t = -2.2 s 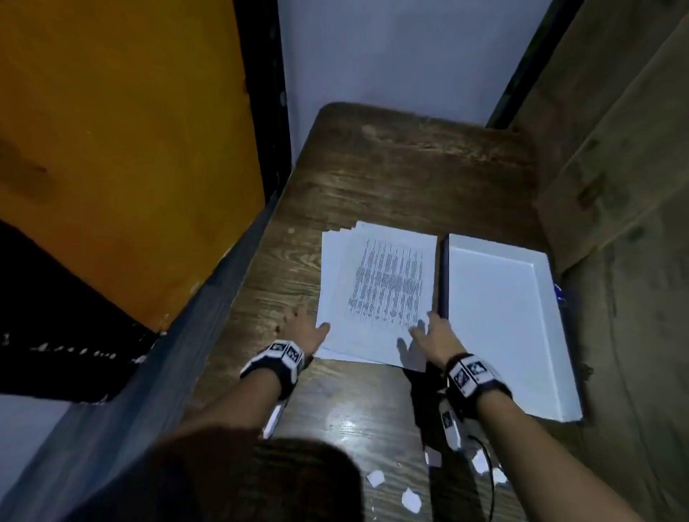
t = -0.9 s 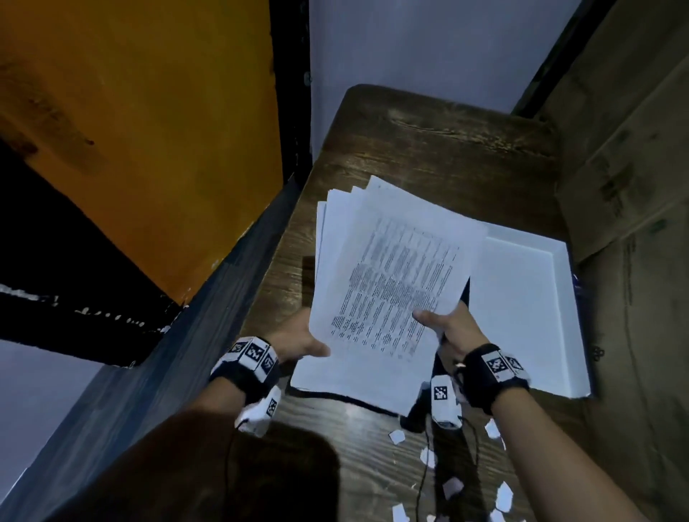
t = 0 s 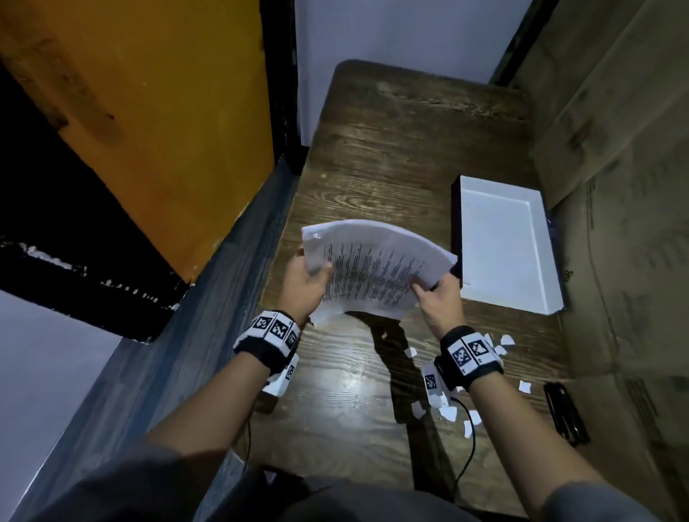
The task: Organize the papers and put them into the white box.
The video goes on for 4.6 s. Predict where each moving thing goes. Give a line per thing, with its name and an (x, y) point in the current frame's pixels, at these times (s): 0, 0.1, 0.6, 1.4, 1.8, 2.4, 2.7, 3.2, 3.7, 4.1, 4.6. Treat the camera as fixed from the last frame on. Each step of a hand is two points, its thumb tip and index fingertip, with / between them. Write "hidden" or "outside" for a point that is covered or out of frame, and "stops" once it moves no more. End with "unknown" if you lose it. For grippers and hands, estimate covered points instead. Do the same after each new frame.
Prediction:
stack of printed papers: (372, 269) (372, 261) (363, 273) (356, 280) (358, 283) (348, 351) (348, 355) (352, 347) (354, 350) (358, 354) (342, 368)
black stapler: (565, 412) (565, 412) (565, 412) (565, 412) (565, 412) (565, 412) (565, 412) (552, 396) (554, 374) (436, 279) (386, 282)
left hand: (332, 263)/(334, 251) (323, 255)/(321, 240) (319, 273)/(326, 266) (313, 276)/(304, 251) (317, 295)/(313, 286) (315, 341)/(316, 310) (323, 323)/(327, 300) (331, 314)/(334, 291) (335, 316)/(333, 284) (345, 316)/(346, 281) (341, 318)/(345, 285)
right hand: (411, 278)/(410, 267) (412, 269)/(411, 258) (398, 289)/(396, 275) (396, 284)/(396, 268) (391, 306)/(388, 288) (388, 322)/(388, 297) (388, 325)/(388, 303) (546, 399)/(568, 390) (538, 385)/(562, 380) (414, 253)/(425, 252) (370, 249)/(375, 253)

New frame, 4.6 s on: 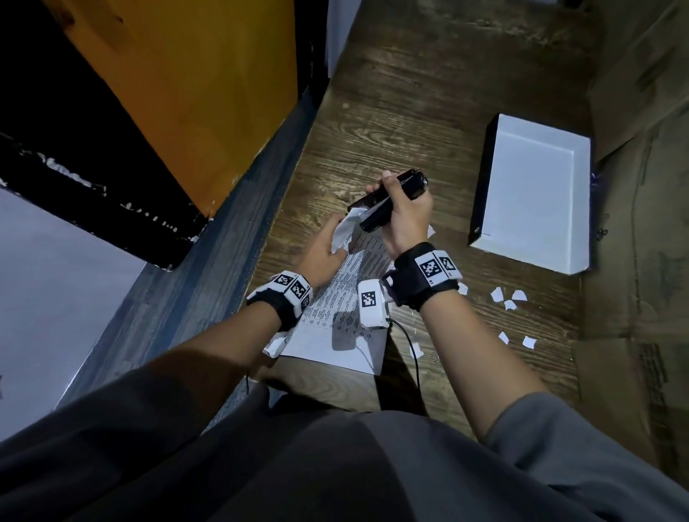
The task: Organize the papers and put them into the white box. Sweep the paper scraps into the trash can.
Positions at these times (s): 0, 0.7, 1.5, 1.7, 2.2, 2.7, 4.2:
stack of printed papers: (342, 299) (345, 294) (364, 272) (367, 270) (438, 213) (551, 192) hidden
black stapler: (389, 199) (382, 189) (552, 339) (552, 332) (564, 346) stops
left hand: (345, 250)/(354, 218) (345, 249)/(352, 218) (345, 238)/(346, 216) (346, 239)/(350, 217) (403, 189)/(423, 155) (486, 233)/(490, 202) unknown
right hand: (382, 177)/(386, 181) (371, 166)/(385, 166) (559, 344)/(572, 331) (558, 334)/(572, 329) (436, 277)/(449, 244) (569, 230)/(578, 218) unknown

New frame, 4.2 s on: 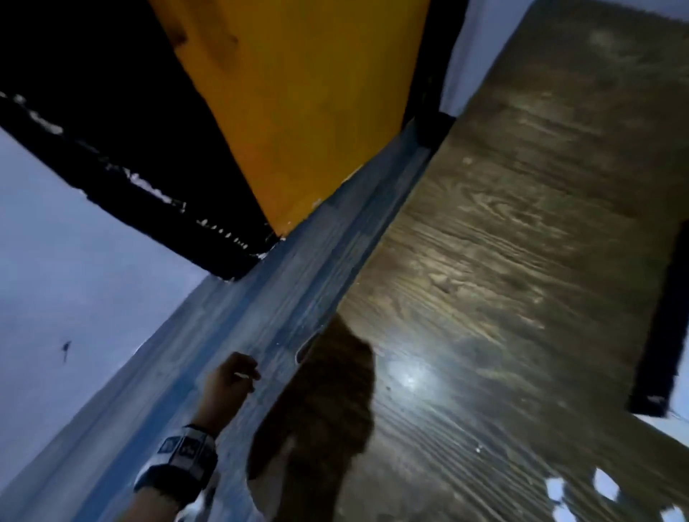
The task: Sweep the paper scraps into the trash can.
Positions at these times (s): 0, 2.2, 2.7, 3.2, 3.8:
small gray trash can: (308, 347) hidden (275, 344) (280, 343) (282, 341)
white paper scraps: (598, 497) outside outside outside (550, 512)

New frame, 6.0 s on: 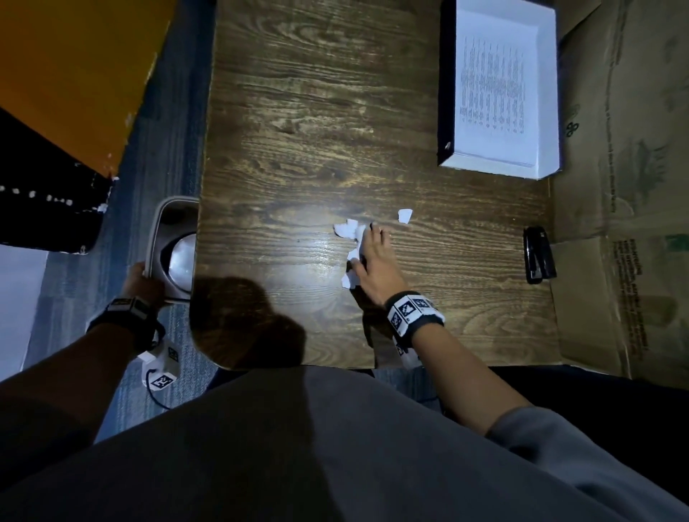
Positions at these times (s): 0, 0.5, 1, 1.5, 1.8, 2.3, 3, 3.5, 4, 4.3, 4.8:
white paper scraps: (369, 237) (348, 233) (337, 235) (325, 235) (324, 243) (318, 239) (313, 235) (300, 242) (291, 238) (289, 248) (267, 244)
left hand: (158, 284)/(152, 273) (154, 278)/(148, 274) (154, 278)/(153, 271) (158, 284)/(157, 271) (157, 282)/(156, 273) (161, 285)/(166, 281) (159, 284)/(161, 270) (159, 285)/(157, 268) (154, 289)/(156, 268) (151, 291)/(153, 272) (147, 292)/(151, 275)

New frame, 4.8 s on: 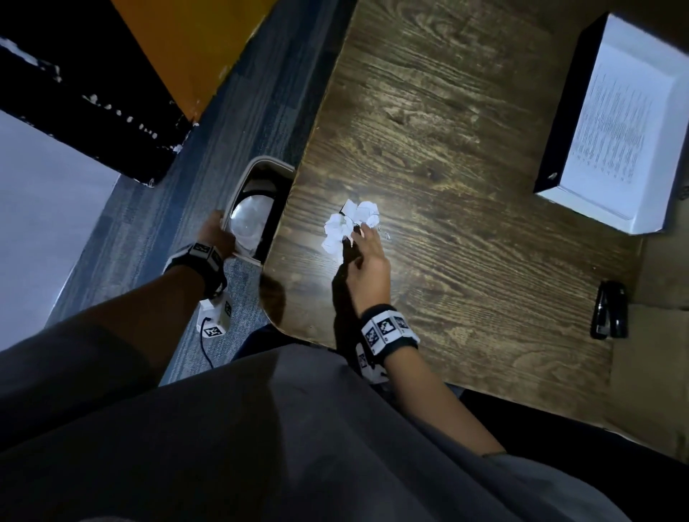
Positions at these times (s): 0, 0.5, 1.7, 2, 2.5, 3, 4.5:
small gray trash can: (258, 210) (256, 212) (249, 209) (252, 214) (251, 209) (251, 217) (244, 224)
white paper scraps: (349, 224) (343, 220) (343, 220) (333, 209) (327, 196) (239, 227) (239, 227)
left hand: (224, 239)/(229, 223) (221, 241)/(223, 222) (208, 234)/(211, 216) (209, 243)/(213, 220) (222, 242)/(221, 226) (211, 249)/(216, 228) (195, 256)/(206, 232)
right hand: (359, 262)/(353, 232) (375, 270)/(364, 274) (378, 237)/(406, 221) (315, 236)/(345, 217) (253, 250)/(250, 208) (280, 210)/(287, 205) (288, 262)/(323, 241)

